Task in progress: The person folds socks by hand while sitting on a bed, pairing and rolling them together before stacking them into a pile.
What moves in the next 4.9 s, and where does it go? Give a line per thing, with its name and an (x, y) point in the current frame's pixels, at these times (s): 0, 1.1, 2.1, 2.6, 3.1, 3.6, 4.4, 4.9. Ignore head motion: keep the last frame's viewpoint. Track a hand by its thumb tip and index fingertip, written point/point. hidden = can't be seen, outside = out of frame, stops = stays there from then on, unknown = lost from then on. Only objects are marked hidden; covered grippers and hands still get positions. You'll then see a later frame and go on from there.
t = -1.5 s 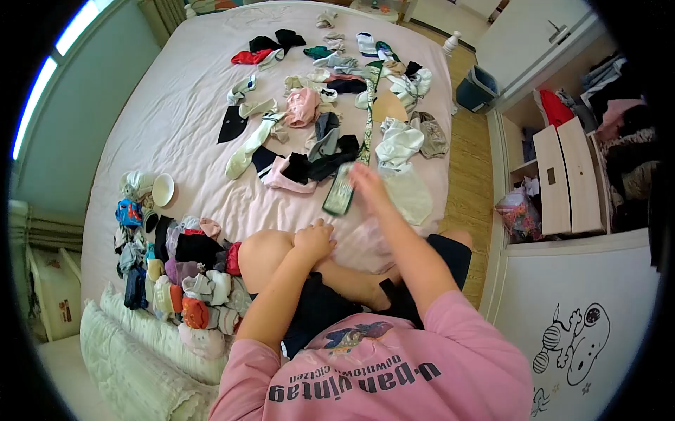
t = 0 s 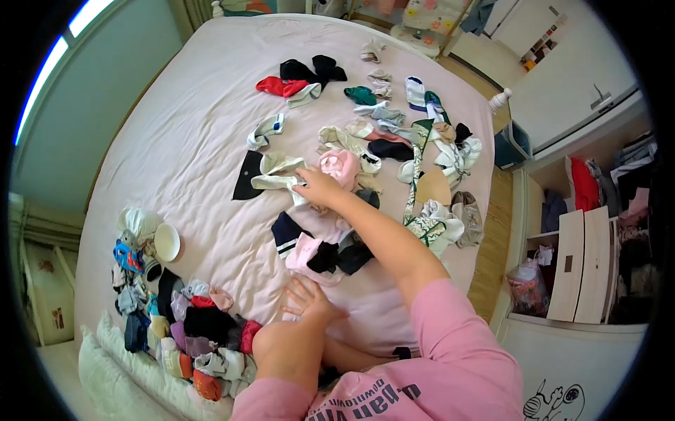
white sock with navy toe and heel: (416, 94) (414, 91) (420, 312) (426, 396) (416, 386) (402, 392) stops
white sock with navy toe and heel: (265, 128) (265, 128) (370, 224) (378, 274) (378, 274) (378, 274) (390, 352) (403, 369)
left hand: (347, 316)/(304, 281) (283, 267)/(273, 253) (293, 272)/(276, 256) (393, 361)/(392, 343) (362, 347)/(359, 345) (350, 318)/(344, 308) (389, 368)/(403, 357) (403, 395)/(413, 387)
right hand: (296, 186)/(300, 172) (402, 110)/(408, 108) (408, 233)/(406, 225) (447, 346)/(457, 333) (450, 329)/(452, 326) (409, 316)/(414, 305) (415, 386)/(426, 378) (426, 387)/(424, 384)

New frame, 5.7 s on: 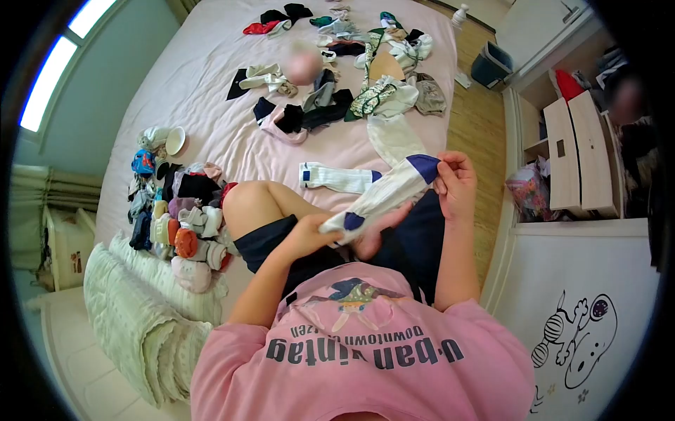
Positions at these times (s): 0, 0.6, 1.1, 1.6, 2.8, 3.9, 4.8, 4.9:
white sock with navy toe and heel: (340, 178) (340, 178) (340, 178) (340, 178) (366, 199) (343, 169) (366, 184) (364, 196)
white sock with navy toe and heel: (382, 195) (351, 191) (362, 179) (353, 181) (366, 196) (343, 161) (367, 178) (365, 190)
left hand: (340, 235)/(344, 227) (301, 200)/(311, 182) (324, 181)/(328, 167) (355, 205)/(356, 181) (361, 164)/(370, 166) (336, 152)/(350, 152) (341, 158)/(365, 163) (341, 160)/(365, 164)
right hand: (440, 166)/(446, 160) (409, 194)/(408, 171) (404, 175)/(408, 167) (357, 202)/(358, 176) (388, 138)/(371, 146) (355, 194)/(355, 187) (384, 165)/(373, 152) (385, 174)/(367, 164)

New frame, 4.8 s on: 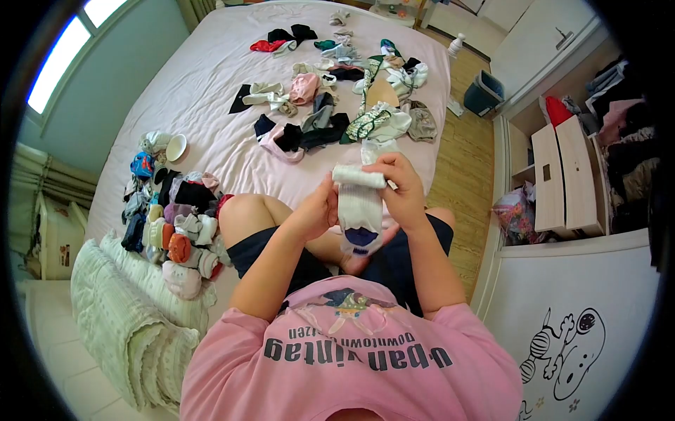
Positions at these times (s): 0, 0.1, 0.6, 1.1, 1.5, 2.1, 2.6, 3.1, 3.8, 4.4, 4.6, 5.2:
white sock with navy toe and heel: (360, 200) (357, 211) (360, 183) (350, 204) (336, 187) (347, 196) (343, 190) (343, 189) (350, 205) (350, 203) (349, 208) (350, 196)
white sock with navy toe and heel: (360, 197) (357, 208) (360, 179) (349, 201) (336, 187) (347, 197) (343, 191) (342, 189) (350, 205) (350, 203) (349, 208) (350, 196)
left hand: (338, 176)/(359, 182) (337, 177)/(359, 182) (353, 191)/(353, 172) (336, 181)/(355, 181) (321, 177)/(336, 168) (341, 205)/(334, 186) (343, 210)/(341, 184) (343, 214)/(335, 177) (339, 197)/(340, 180) (345, 205)/(350, 197) (343, 204)/(341, 206) (355, 217)/(349, 189)
right hand: (376, 184)/(367, 171) (377, 192)/(362, 181) (362, 189)/(363, 171) (365, 200)/(353, 190) (367, 191)/(371, 165) (360, 207)/(361, 195) (350, 208)/(357, 200) (350, 213)/(355, 205) (374, 184)/(372, 185) (353, 211)/(355, 184) (351, 217)/(354, 190) (359, 202)/(366, 186)

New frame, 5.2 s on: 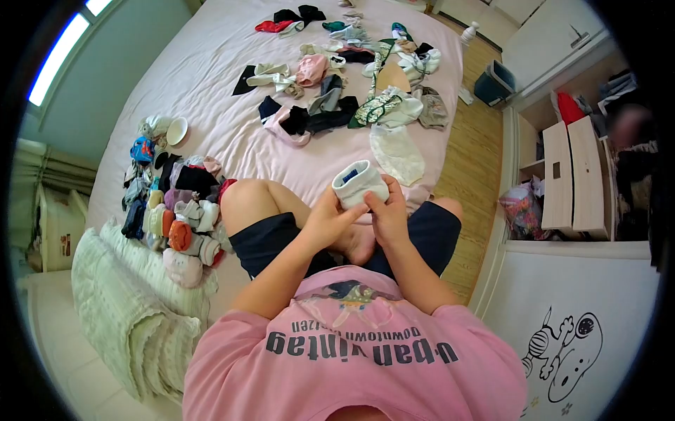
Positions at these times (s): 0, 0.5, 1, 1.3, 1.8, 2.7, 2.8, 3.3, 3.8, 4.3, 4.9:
white sock with navy toe and heel: (360, 186) (353, 207) (235, 205) (150, 223) (161, 217) stops
white sock with navy toe and heel: (360, 186) (353, 207) (235, 205) (150, 223) (161, 217) stops
red sock: (273, 25) (273, 25) (273, 25) (273, 25) (273, 25) (273, 25) (273, 25) (273, 25) (273, 25) (275, 13) (343, 186)
red sock: (273, 25) (273, 25) (273, 25) (273, 25) (273, 25) (273, 25) (273, 25) (273, 25) (273, 25) (270, 12) (313, 172)
left hand: (365, 210)/(360, 179) (333, 193)/(350, 194) (226, 217)/(225, 204) (151, 228)/(140, 232) (165, 215)/(155, 226) (288, 185)/(279, 184) (290, 183)/(283, 182) (250, 137)/(236, 133) (249, 135)/(234, 128) (250, 135)/(234, 129) (286, 154)/(290, 152)
right hand: (370, 193)/(377, 176) (365, 186)/(358, 185) (304, 187)/(297, 181) (294, 204)/(290, 199) (304, 211)/(301, 204) (310, 229)/(312, 205) (311, 229)/(312, 206) (335, 101)/(335, 101) (281, 33)/(280, 29) (285, 9)/(285, 8) (350, 158)/(351, 157)

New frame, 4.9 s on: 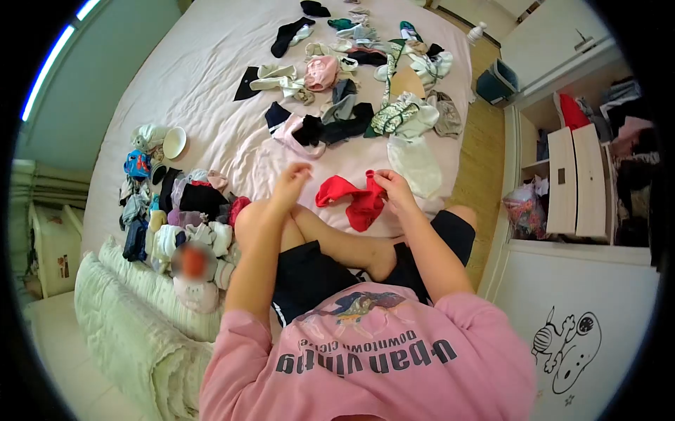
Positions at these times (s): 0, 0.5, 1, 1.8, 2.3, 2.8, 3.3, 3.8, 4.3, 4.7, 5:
red sock: (366, 204) (376, 229) (380, 231) (391, 241) (387, 253) (370, 236) (379, 230) (371, 236) (385, 240) (423, 219) (433, 218)
red sock: (334, 189) (350, 192) stops
left hand: (305, 172)/(308, 168) (373, 235)/(375, 227) (366, 232)/(371, 226) (373, 245)/(369, 236) (396, 277)/(391, 256) (390, 257)/(384, 236) (391, 244)/(363, 204) (362, 231)/(369, 224) (352, 229)/(393, 232) (351, 220)/(361, 214) (369, 237)/(378, 226)
right hand: (374, 176)/(374, 174) (379, 249)/(386, 236) (393, 233)/(391, 226) (387, 261)/(396, 259) (396, 243)/(400, 225) (382, 224)/(391, 208) (378, 220)/(390, 201) (385, 235)/(378, 210) (413, 206)/(386, 208) (504, 202)/(500, 197) (498, 219)/(499, 219)

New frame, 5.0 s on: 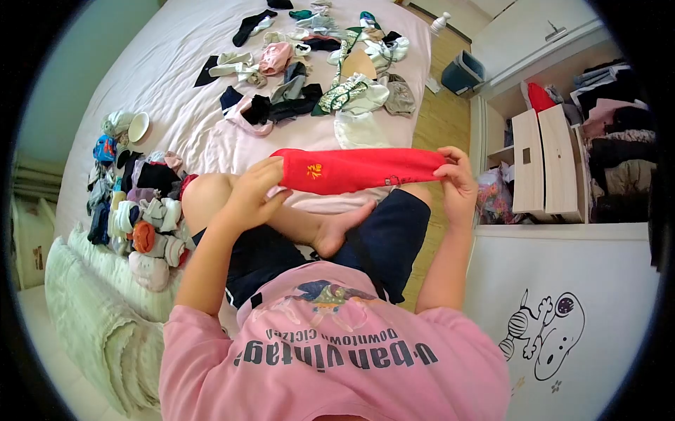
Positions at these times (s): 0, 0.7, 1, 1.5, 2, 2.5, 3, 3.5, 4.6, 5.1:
red sock: (359, 169) (323, 157) (301, 142) (290, 139) (297, 140) stops
red sock: (290, 161) (290, 161) (290, 161) (290, 161) (290, 161) (313, 173) (327, 183) (339, 184) (320, 181) (338, 193)
left hand: (290, 189)/(297, 175) (260, 170)/(257, 143) (241, 136)/(236, 116) (245, 140)/(244, 126) (119, 151)/(115, 153) (374, 229)/(381, 242) (383, 236)/(392, 254) (398, 386)/(402, 362) (316, 403)/(373, 360) (268, 176)/(286, 174)
right hand: (438, 172)/(437, 170) (391, 141)/(392, 131) (364, 131)/(363, 125) (339, 121)/(339, 126) (309, 176)/(317, 168) (334, 169)/(331, 163) (336, 173)/(334, 167) (351, 170)/(348, 163) (339, 169)/(338, 163) (387, 164)/(371, 147)

